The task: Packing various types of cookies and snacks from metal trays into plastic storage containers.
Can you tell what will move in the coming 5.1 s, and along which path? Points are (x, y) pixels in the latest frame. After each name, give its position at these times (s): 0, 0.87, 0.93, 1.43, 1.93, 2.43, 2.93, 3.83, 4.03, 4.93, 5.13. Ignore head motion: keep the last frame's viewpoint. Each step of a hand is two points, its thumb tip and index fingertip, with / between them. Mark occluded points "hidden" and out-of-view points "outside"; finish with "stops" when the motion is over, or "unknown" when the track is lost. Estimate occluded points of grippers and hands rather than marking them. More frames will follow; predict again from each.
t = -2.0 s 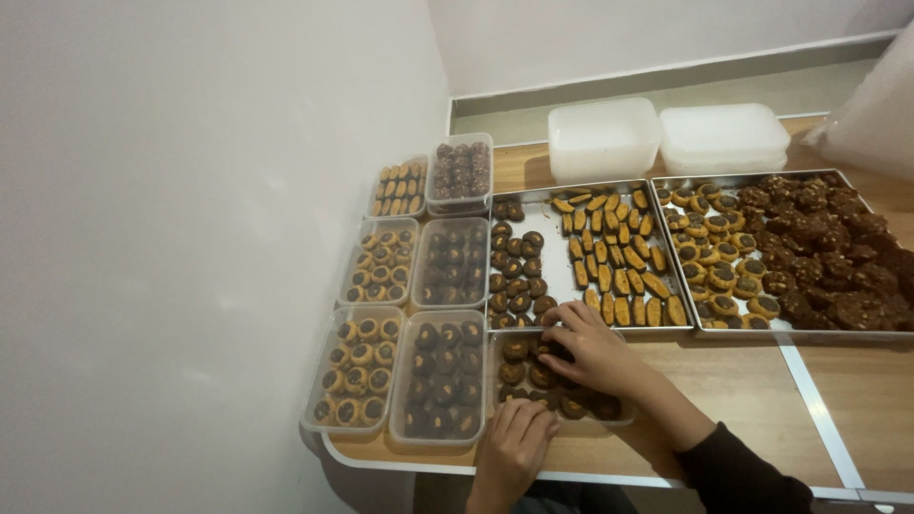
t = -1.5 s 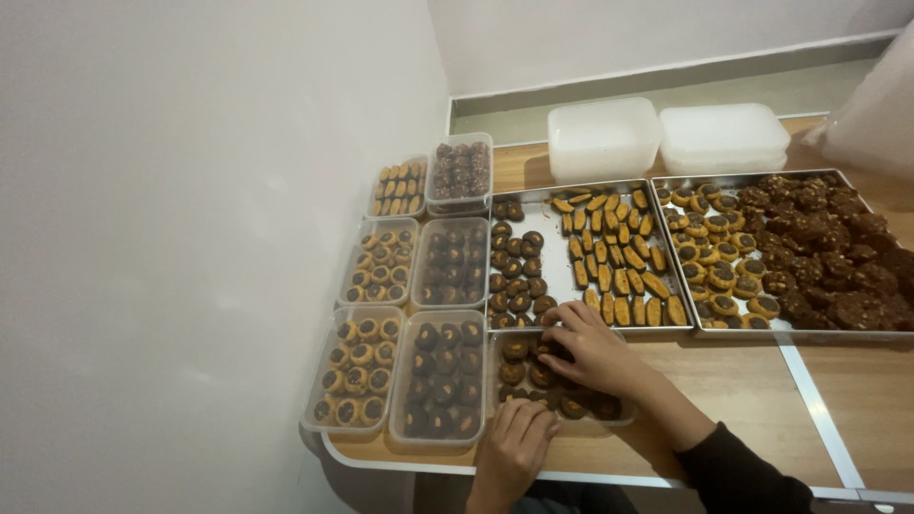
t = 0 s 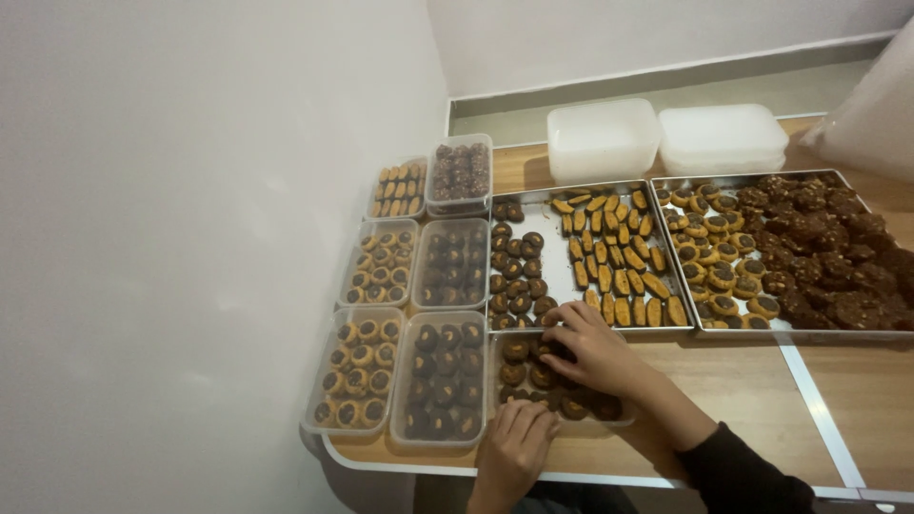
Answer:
round chocolate cookie with nut topping: (514, 213) (514, 213) (514, 213) (512, 215) (522, 223) (575, 324) (594, 348) (598, 360) (597, 360) hidden hidden
left hand: (556, 421)/(552, 418) (539, 426)/(534, 428) (494, 418)/(493, 448) unknown
right hand: (542, 360)/(545, 340) (515, 225)/(520, 207) (509, 223)/(515, 204) (514, 229)/(518, 211) (517, 238)/(517, 209) (582, 346)/(574, 300) (605, 368)/(586, 328) (605, 386)/(584, 325) (605, 384)/(587, 327) (623, 315)/(630, 305) (623, 316)/(629, 307)

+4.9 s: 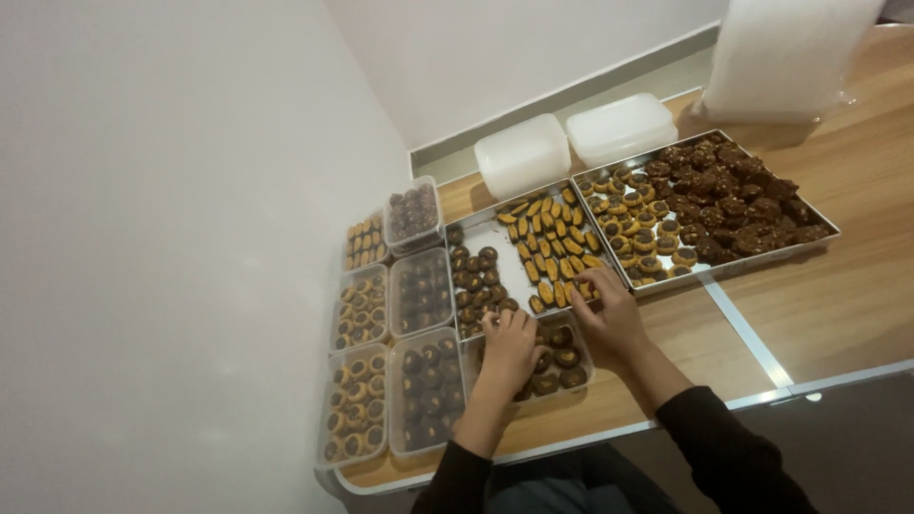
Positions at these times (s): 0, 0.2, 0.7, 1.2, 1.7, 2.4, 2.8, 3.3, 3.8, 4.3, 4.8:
left hand: (540, 351)/(531, 329) (540, 349)/(531, 330) (538, 350)/(528, 331) (511, 378)/(511, 369) (498, 475)/(497, 462) (490, 470)/(492, 465) (488, 472)/(490, 464) (497, 469)/(499, 463) (503, 470)/(505, 461) (486, 449)/(491, 452) (474, 285)/(467, 287)

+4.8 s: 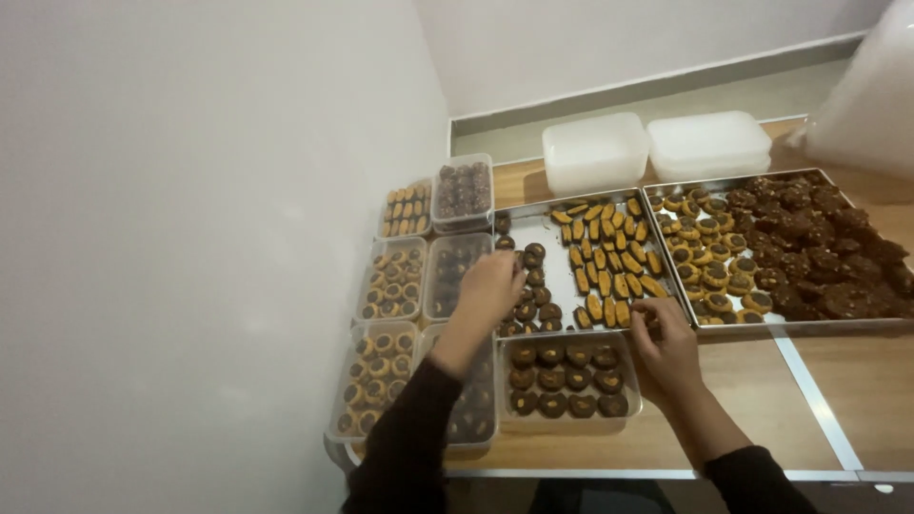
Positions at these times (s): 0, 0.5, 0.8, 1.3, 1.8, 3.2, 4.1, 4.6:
round chocolate cookie with nut topping: (503, 224) hidden hidden hidden hidden (569, 323) (602, 346) (622, 323)
left hand: (521, 276)/(513, 276) (508, 229)/(507, 227) (518, 239)/(509, 234) (519, 231)/(513, 219) (520, 228)/(514, 217) (586, 343)/(567, 310) (612, 361)/(593, 325) (576, 366)/(570, 342)
right hand: (633, 314)/(631, 310) (650, 318)/(641, 317) (649, 318)/(640, 318) (650, 316)/(642, 317) (652, 316)/(643, 320) (628, 324)/(631, 311) (597, 360)/(594, 345) (609, 333)/(608, 325)

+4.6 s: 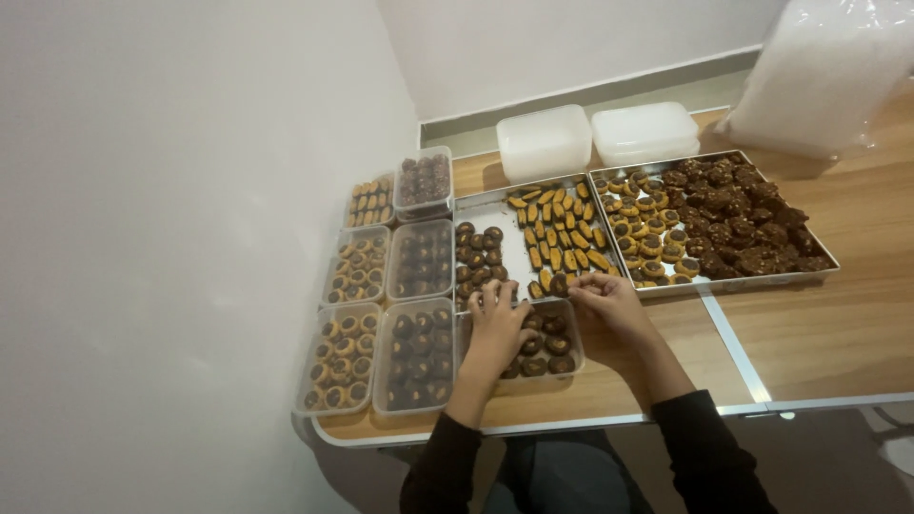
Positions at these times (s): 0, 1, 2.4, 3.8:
round chocolate cookie with nut topping: (561, 284) (563, 299) hidden (525, 318)
left hand: (531, 335)/(524, 313) (546, 327)/(561, 292) (557, 334)/(548, 307) (517, 382)/(517, 378)
right hand: (549, 292)/(549, 286) (536, 305)/(536, 296) (578, 279)/(571, 274) (575, 291)/(570, 295)

